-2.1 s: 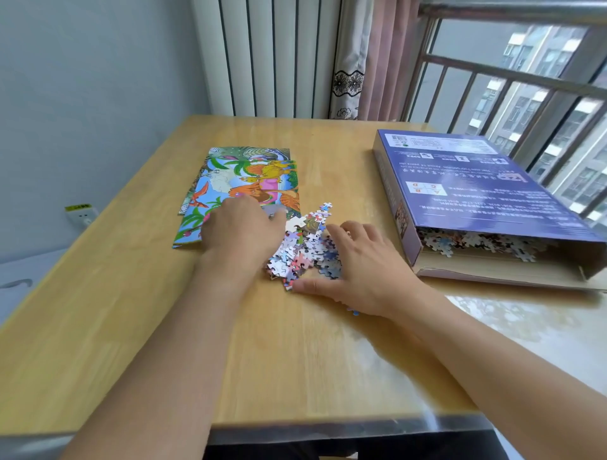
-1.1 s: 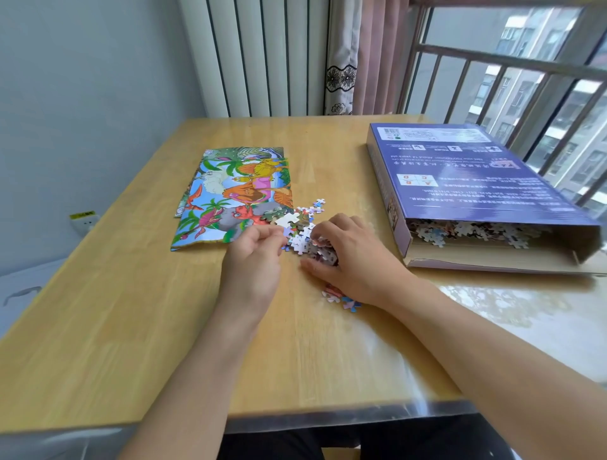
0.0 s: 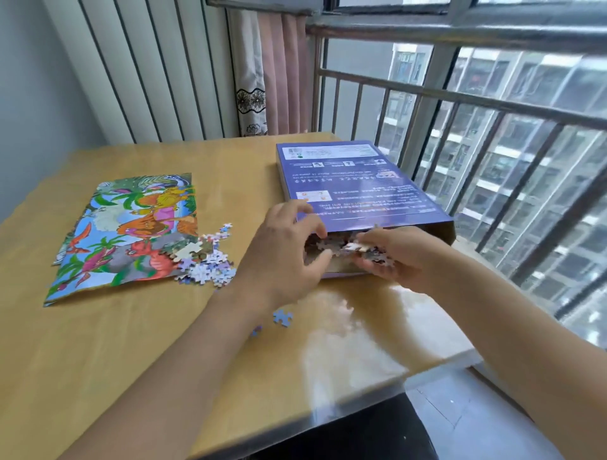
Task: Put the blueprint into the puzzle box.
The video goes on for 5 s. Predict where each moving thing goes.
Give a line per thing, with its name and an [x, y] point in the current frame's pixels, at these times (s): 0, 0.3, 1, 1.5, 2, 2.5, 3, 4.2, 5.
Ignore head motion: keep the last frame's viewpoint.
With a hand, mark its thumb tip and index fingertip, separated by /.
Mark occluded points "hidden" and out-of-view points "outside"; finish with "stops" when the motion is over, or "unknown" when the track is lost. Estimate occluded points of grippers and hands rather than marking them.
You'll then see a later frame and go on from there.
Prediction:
purple puzzle box: [356, 197] [351, 197] [357, 189] [349, 176] [347, 165] [334, 160] [328, 185] [313, 195] [313, 195]
small handful of jigsaw pieces: [368, 251] [363, 245] [343, 225] hidden hidden hidden hidden hidden hidden
large handful of jigsaw pieces: [205, 266] [205, 266] [205, 266] [205, 266] [205, 266] [205, 266] [205, 266] [210, 284] [158, 279]
left hand: [329, 249]/[323, 238] [336, 283]/[326, 277] [328, 246]/[326, 245] [300, 225]/[297, 224] [288, 204]/[284, 203] [270, 197]/[272, 186] [293, 246]/[299, 242] [179, 261]/[197, 272] [136, 246]/[171, 246]
right hand: [355, 239]/[353, 236] [357, 221]/[364, 225] [341, 246]/[339, 257] [314, 208]/[321, 229] [369, 194]/[342, 186] [361, 191]/[334, 181] [362, 235]/[320, 224] [201, 315]/[229, 281] [154, 262]/[146, 251]

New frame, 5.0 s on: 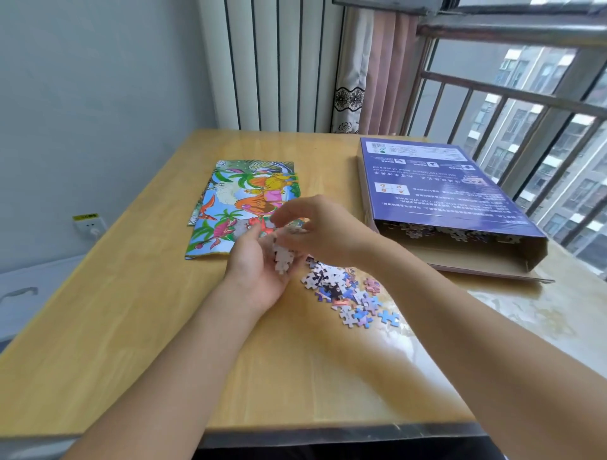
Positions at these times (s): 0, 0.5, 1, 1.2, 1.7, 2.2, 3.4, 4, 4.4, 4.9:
large handful of jigsaw pieces: [282, 254] [256, 240] [255, 242] [257, 241] [269, 247] [275, 251] [290, 258] [290, 257] [295, 262] [296, 261]
left hand: [266, 221]/[294, 226] [247, 220]/[265, 211] [243, 222]/[262, 217] [242, 222]/[260, 218] [254, 218]/[276, 216] [266, 225]/[280, 221] [286, 231]/[306, 231] [281, 227]/[307, 230] [292, 233]/[313, 236] [287, 227]/[314, 232]
right hand: [283, 238]/[276, 227] [302, 294]/[315, 232] [306, 294]/[323, 245] [317, 286]/[327, 255] [333, 266]/[336, 255] [314, 263]/[314, 222] [347, 328]/[346, 297] [349, 296]/[359, 285] [359, 307]/[364, 275] [374, 322]/[376, 304]

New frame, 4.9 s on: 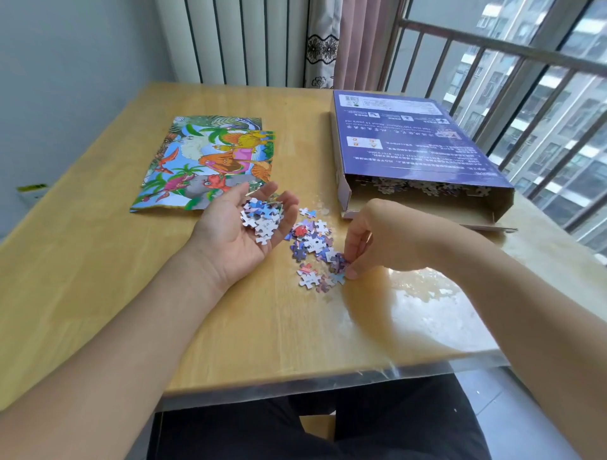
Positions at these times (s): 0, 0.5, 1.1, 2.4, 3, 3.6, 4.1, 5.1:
left hand: [250, 183]/[279, 187] [250, 183]/[279, 186] [256, 183]/[283, 190] [262, 185]/[289, 190] [263, 185]/[290, 189] [261, 184]/[288, 188] stops
right hand: [344, 278]/[346, 260] [330, 286]/[339, 263] [338, 265]/[337, 249] [353, 279]/[347, 269] [345, 281]/[345, 273] [337, 277]/[352, 270] [337, 277]/[347, 267] [310, 283]/[313, 275]

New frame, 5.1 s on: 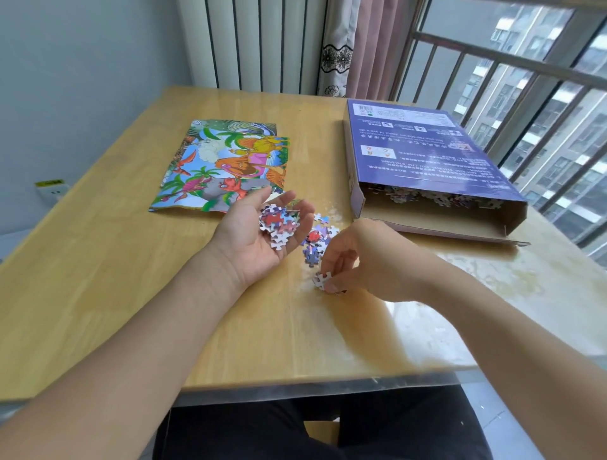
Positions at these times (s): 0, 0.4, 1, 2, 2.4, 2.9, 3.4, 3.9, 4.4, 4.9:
large handful of jigsaw pieces: [279, 224] [286, 227] [278, 224] [279, 224] [279, 224] [279, 224] [279, 225] [280, 225] [283, 225] [291, 229]
left hand: [275, 187]/[298, 195] [281, 187]/[312, 197] [276, 190]/[298, 194] [276, 188]/[300, 194] [277, 189]/[300, 194] [276, 189]/[301, 194] [277, 188]/[300, 194] [278, 188]/[301, 195] [282, 189]/[305, 197] [288, 190]/[317, 199]
right hand: [323, 288]/[326, 280] [302, 201]/[309, 188] [348, 302]/[336, 286] [347, 297]/[345, 280] [348, 298]/[340, 283] [346, 298]/[342, 283] [346, 297]/[339, 284] [347, 298]/[342, 285] [353, 409]/[340, 335] [328, 203]/[325, 201]

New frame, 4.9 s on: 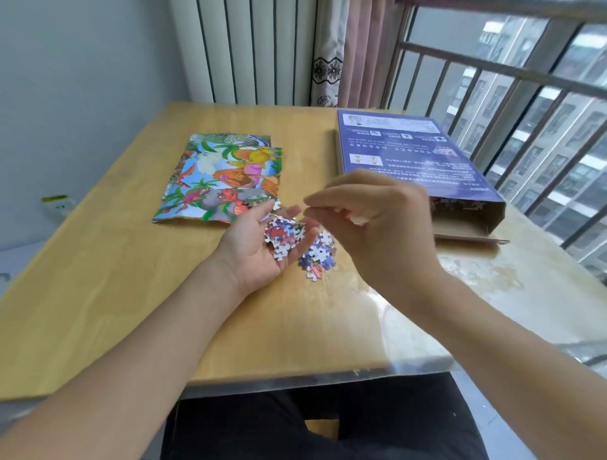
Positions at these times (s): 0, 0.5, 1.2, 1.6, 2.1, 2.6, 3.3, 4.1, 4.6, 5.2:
large handful of jigsaw pieces: [284, 235] [269, 226] [264, 226] [262, 224] [260, 224] [277, 228] [406, 218] [403, 211] [403, 210] hidden
left hand: [279, 200]/[306, 207] [266, 199]/[285, 201] [258, 195]/[280, 199] [256, 193]/[277, 200] [254, 192]/[275, 198] [265, 195]/[296, 197] [403, 197]/[409, 199] [382, 176]/[384, 192] [375, 229]/[374, 233] [354, 233]/[371, 232]
right hand: [313, 211]/[309, 209] [310, 294]/[307, 239] [294, 270]/[294, 227] [301, 263]/[304, 250] [306, 257]/[310, 248] [272, 215]/[276, 202] [443, 245]/[436, 242] [406, 242]/[385, 234] [389, 244]/[368, 231] [384, 206]/[379, 190]

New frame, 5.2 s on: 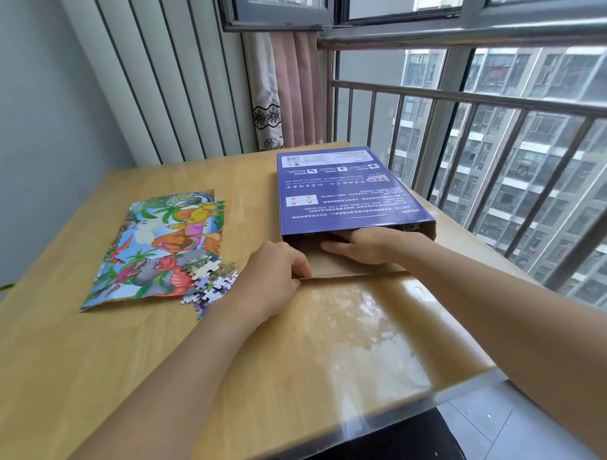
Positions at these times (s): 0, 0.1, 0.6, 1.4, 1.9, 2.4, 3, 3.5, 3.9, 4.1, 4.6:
purple puzzle box: [348, 200] [348, 200] [347, 200] [347, 200] [346, 201] [340, 104] [344, 156] [338, 198] stops
left hand: [296, 279]/[313, 276] [295, 277]/[314, 274] [296, 272]/[313, 272] [297, 272]/[314, 271] [296, 270]/[311, 269] [265, 71]/[278, 54] [270, 165]/[282, 164] [255, 227]/[254, 235] [155, 259]/[172, 249] [184, 279]/[189, 254] [190, 281]/[189, 254]
right hand: [324, 244]/[320, 227] [325, 242]/[322, 226] [336, 249]/[332, 230] [315, 248]/[312, 239] [354, 254]/[366, 245] [426, 50]/[414, 61] [399, 159]/[394, 167] [308, 291]/[305, 260] [193, 345]/[215, 247] [183, 340]/[220, 246] [195, 321]/[212, 268]

